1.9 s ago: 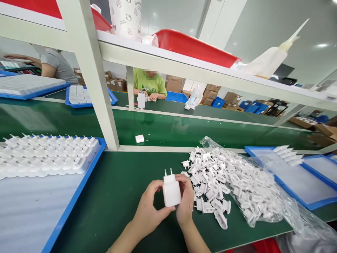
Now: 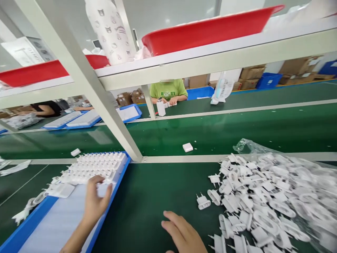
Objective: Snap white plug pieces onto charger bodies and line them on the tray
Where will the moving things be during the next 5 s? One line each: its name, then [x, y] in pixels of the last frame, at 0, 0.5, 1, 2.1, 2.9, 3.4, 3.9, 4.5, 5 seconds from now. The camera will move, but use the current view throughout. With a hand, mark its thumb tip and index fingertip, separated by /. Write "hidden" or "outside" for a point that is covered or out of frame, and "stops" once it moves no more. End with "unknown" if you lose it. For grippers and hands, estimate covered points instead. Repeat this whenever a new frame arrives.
white charger body: [187, 148] [196, 144] [176, 182] [174, 184] [175, 182] [176, 182] [175, 183] [64, 192] [72, 192]
white two-pin plug piece: hidden hidden [211, 176] [174, 180] [175, 178] [175, 178] [174, 179] [50, 191] [59, 192]
left hand: [113, 182]/[106, 178] [198, 148]/[194, 139] [181, 187]/[177, 173] [174, 186]/[170, 166] [175, 186]/[173, 170] [175, 186]/[174, 171] [173, 184]/[175, 181] [65, 198]/[59, 199] [73, 193]/[66, 193]
right hand: [164, 251]/[162, 224] [202, 211]/[195, 199] [211, 178]/[212, 173] [175, 180]/[172, 178] [176, 179]/[173, 180] [176, 179]/[175, 180] [177, 184]/[175, 182] [163, 249]/[159, 227] [161, 251]/[151, 239]

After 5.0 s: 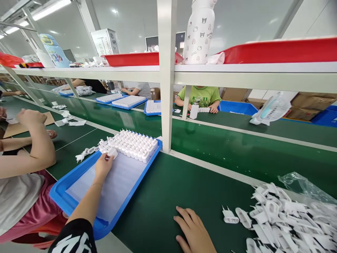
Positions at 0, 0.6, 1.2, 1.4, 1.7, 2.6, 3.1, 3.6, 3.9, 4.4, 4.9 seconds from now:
white charger body: [160, 138] [160, 138] [160, 138] [176, 141] [191, 144] [224, 183] [228, 189] [230, 190] [230, 189] [232, 209] [175, 205]
white two-pin plug piece: [230, 216] [230, 216] [230, 216] [230, 216] [225, 209] [227, 194] [215, 190] [214, 193] [215, 194] [214, 190] [169, 186]
left hand: [114, 155]/[109, 153] [115, 154]/[101, 147] [185, 157]/[189, 146] [184, 146]/[182, 138] [188, 148]/[186, 140] [209, 193]/[212, 175] [212, 199]/[216, 178] [212, 197]/[217, 185] [213, 194]/[215, 195] [211, 196]/[210, 194] [168, 195]/[168, 191]
right hand: [181, 234]/[173, 220] [186, 232]/[174, 222] [180, 233]/[174, 221] [186, 225]/[182, 215] [222, 202]/[227, 205] [231, 195]/[227, 186] [219, 193]/[215, 186] [218, 195]/[216, 194] [217, 195]/[217, 196] [222, 202]/[216, 191] [184, 223]/[184, 198]

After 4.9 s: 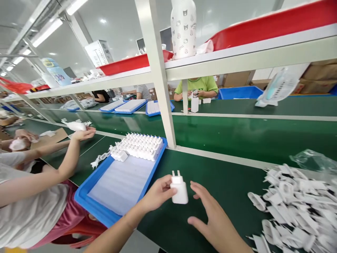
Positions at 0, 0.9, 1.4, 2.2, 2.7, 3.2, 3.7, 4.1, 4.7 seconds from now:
white charger body: [180, 193] [125, 158] [125, 157] hidden hidden hidden hidden hidden [127, 154]
white two-pin plug piece: [177, 180] [120, 155] [120, 154] hidden hidden hidden hidden hidden [123, 152]
white two-pin plug piece: hidden hidden hidden hidden hidden hidden hidden [311, 192] [216, 173]
left hand: [176, 188]/[176, 185] [127, 159]/[121, 160] [125, 158]/[122, 160] [231, 177]/[233, 167] [228, 180]/[232, 176] [231, 185]/[239, 182] [233, 187]/[239, 188] [233, 187]/[238, 190] [208, 157]/[210, 160]
right hand: [195, 212]/[192, 189] [192, 222]/[184, 202] [194, 223]/[184, 204] [231, 217]/[234, 201] [270, 159]/[279, 159] [265, 169]/[267, 167] [287, 181]/[281, 179] [313, 194]/[304, 189] [220, 173]/[217, 173]

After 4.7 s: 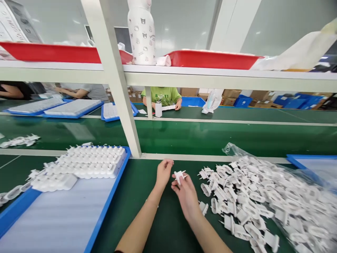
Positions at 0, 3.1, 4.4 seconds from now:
white two-pin plug piece: [180, 176] hidden [170, 176]
left hand: [172, 162]/[174, 164] [161, 173]/[161, 176] [162, 147]/[161, 144]

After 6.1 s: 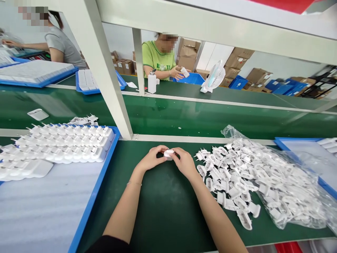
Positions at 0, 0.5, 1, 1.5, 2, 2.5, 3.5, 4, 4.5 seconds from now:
white two-pin plug piece: [169, 153] [170, 152] [148, 160] [29, 169] [28, 170] [37, 167] [37, 167] [37, 167] hidden
white charger body: [168, 156] [169, 155] [148, 165] [45, 170] [45, 171] [50, 169] [50, 169] [50, 169] hidden
bunch of white plug pieces: [84, 121] [84, 121] [84, 121] [84, 121] [84, 121] [84, 121] [149, 122] [152, 122] [198, 129]
left hand: [167, 158]/[169, 151] [168, 154]/[170, 152] [142, 169]/[140, 158] [52, 173]/[35, 174] [54, 171]/[19, 178] [119, 148]/[112, 140] [150, 123]/[143, 121] [149, 122]/[145, 121] [190, 125]/[186, 125]
right hand: [172, 154]/[169, 151] [172, 157]/[169, 150] [168, 165]/[163, 158] [162, 170]/[156, 169] [161, 172]/[156, 171] [161, 171]/[156, 170] [163, 162]/[160, 158] [156, 169]/[158, 164] [146, 183]/[149, 177]

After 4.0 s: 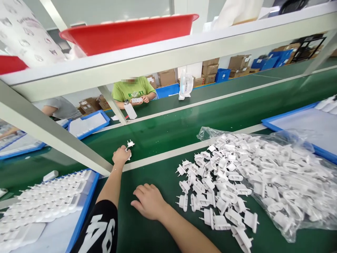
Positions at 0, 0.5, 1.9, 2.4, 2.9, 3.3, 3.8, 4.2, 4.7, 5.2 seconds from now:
bunch of white plug pieces: [128, 151] [155, 150] hidden hidden hidden hidden hidden hidden hidden hidden
white two-pin plug piece: [130, 144] [130, 144] [155, 135] [207, 149] [187, 146] [144, 173] [144, 178] [142, 179] [144, 177] [150, 170]
white charger body: hidden hidden hidden hidden hidden hidden [107, 159] [107, 159] [125, 154] [146, 176]
left hand: [129, 150]/[127, 150] [159, 144]/[158, 144] [154, 135]/[155, 133] [205, 153]/[208, 151] [192, 145]/[190, 149] [138, 160]/[151, 165] [139, 168]/[149, 168] [137, 160]/[133, 154] [126, 156]/[123, 152] [152, 177]/[149, 176]
right hand: [131, 204]/[135, 197] [124, 224]/[128, 215] [128, 210]/[133, 203] [130, 199]/[128, 193] [143, 173]/[140, 178] [155, 170]/[151, 169] [148, 176]/[148, 178] [147, 180]/[145, 177] [147, 180]/[145, 177] [153, 170]/[152, 170]

